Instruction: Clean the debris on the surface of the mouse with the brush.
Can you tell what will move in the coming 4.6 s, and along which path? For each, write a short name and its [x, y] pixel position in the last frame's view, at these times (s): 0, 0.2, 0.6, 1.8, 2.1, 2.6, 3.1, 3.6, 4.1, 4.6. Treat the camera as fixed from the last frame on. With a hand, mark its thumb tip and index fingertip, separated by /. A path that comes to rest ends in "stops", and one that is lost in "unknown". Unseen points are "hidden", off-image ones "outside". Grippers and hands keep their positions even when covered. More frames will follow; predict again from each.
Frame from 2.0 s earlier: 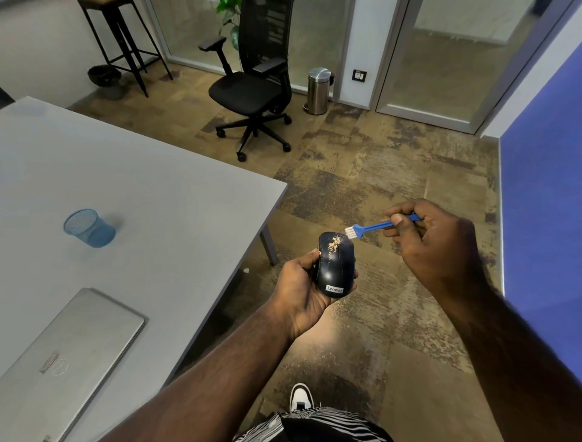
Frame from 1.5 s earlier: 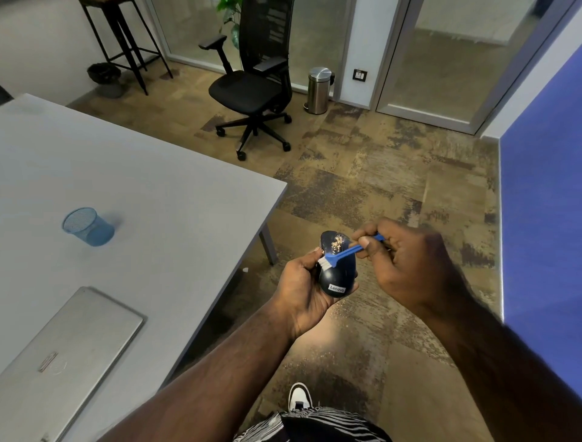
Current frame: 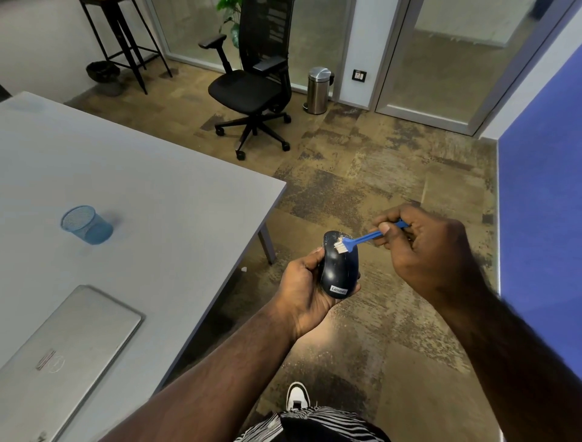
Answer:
small blue brush with white bristles: [370, 236] [376, 225] [372, 223] [371, 223] [375, 221] [385, 226] [380, 233] [384, 220] [378, 219] [374, 213]
right hand: [387, 222]/[375, 217] [391, 214]/[380, 208] [388, 213]/[376, 208] [391, 215]/[374, 213] [395, 212]/[378, 210] [401, 216]/[388, 216] [397, 217]/[388, 216] [400, 209]/[389, 206] [393, 207]/[382, 205] [391, 202]/[379, 199]

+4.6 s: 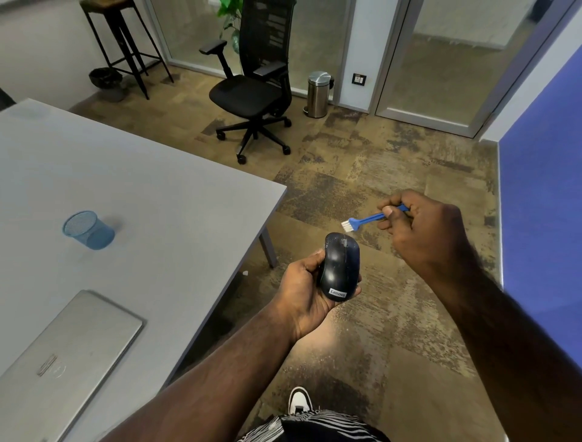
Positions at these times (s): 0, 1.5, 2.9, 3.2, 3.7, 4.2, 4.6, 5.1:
small blue brush with white bristles: [374, 218] [361, 267] [365, 253] [364, 233] [358, 246] [365, 228] [369, 235] [370, 254]
left hand: [327, 253]/[349, 256] [321, 249]/[344, 250] [324, 246]/[348, 248] [320, 244]/[349, 249] [323, 247]/[351, 250] [323, 247]/[350, 249] [324, 240]/[353, 245] [323, 237]/[349, 244]
right hand: [391, 207]/[378, 204] [378, 255]/[365, 252] [388, 241]/[376, 236] [383, 230]/[371, 222] [376, 231]/[363, 229] [383, 219]/[367, 217] [390, 226]/[377, 222] [389, 236]/[376, 233]

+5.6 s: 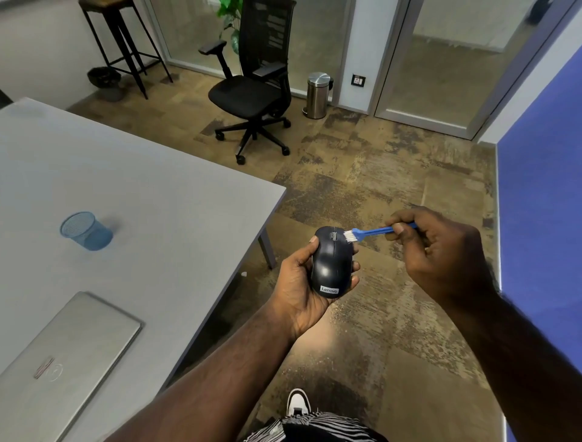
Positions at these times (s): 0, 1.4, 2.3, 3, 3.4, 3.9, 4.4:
small blue brush with white bristles: [379, 231] [374, 224] [372, 235] [360, 266] [366, 250] [378, 227] [369, 238]
left hand: [321, 241]/[351, 248] [329, 248]/[353, 252] [323, 244]/[348, 248] [313, 238]/[344, 244] [310, 239]/[338, 241] [311, 240]/[347, 246] [316, 239]/[340, 244]
right hand: [401, 224]/[390, 218] [393, 213]/[381, 210] [390, 222]/[378, 220] [378, 248]/[366, 245] [389, 237]/[377, 235] [400, 218]/[389, 213] [388, 219]/[374, 217]

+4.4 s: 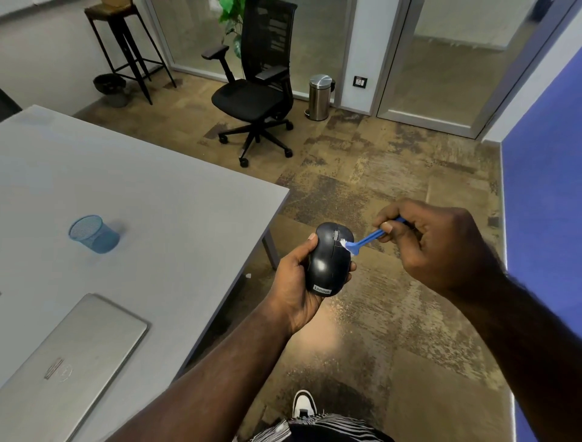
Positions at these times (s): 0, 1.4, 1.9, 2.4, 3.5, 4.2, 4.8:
small blue brush with white bristles: [372, 236] [378, 222] [379, 233] [358, 248] [377, 248] [376, 243] [371, 220]
left hand: [320, 238]/[343, 243] [330, 243]/[349, 246] [324, 241]/[348, 246] [311, 235]/[337, 241] [308, 240]/[336, 236] [307, 242]/[340, 241] [316, 247]/[346, 246]
right hand: [390, 217]/[376, 215] [398, 211]/[384, 208] [396, 219]/[383, 217] [380, 239]/[366, 235] [401, 243]/[388, 237] [401, 238]/[389, 230] [393, 212]/[381, 206]

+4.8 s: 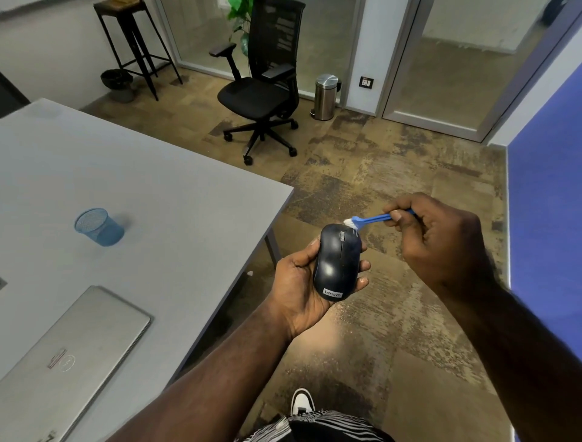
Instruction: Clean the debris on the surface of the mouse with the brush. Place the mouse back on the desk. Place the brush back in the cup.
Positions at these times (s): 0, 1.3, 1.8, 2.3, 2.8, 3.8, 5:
black computer mouse: [337, 262] [332, 256] [341, 263] [304, 257] [214, 263] [162, 252] [165, 247]
small blue brush with white bristles: [377, 218] [359, 255] [351, 233] [378, 205] [251, 224] [169, 230] [167, 226]
left hand: [321, 244]/[351, 245] [314, 238]/[343, 238] [328, 244]/[346, 240] [304, 248]/[313, 235] [208, 257]/[216, 249] [158, 255]/[158, 251] [160, 247]/[152, 253]
right hand: [400, 211]/[388, 204] [382, 242]/[370, 239] [376, 225]/[362, 220] [394, 213]/[393, 212] [255, 233]/[247, 239] [174, 236]/[170, 238] [173, 230]/[174, 235]

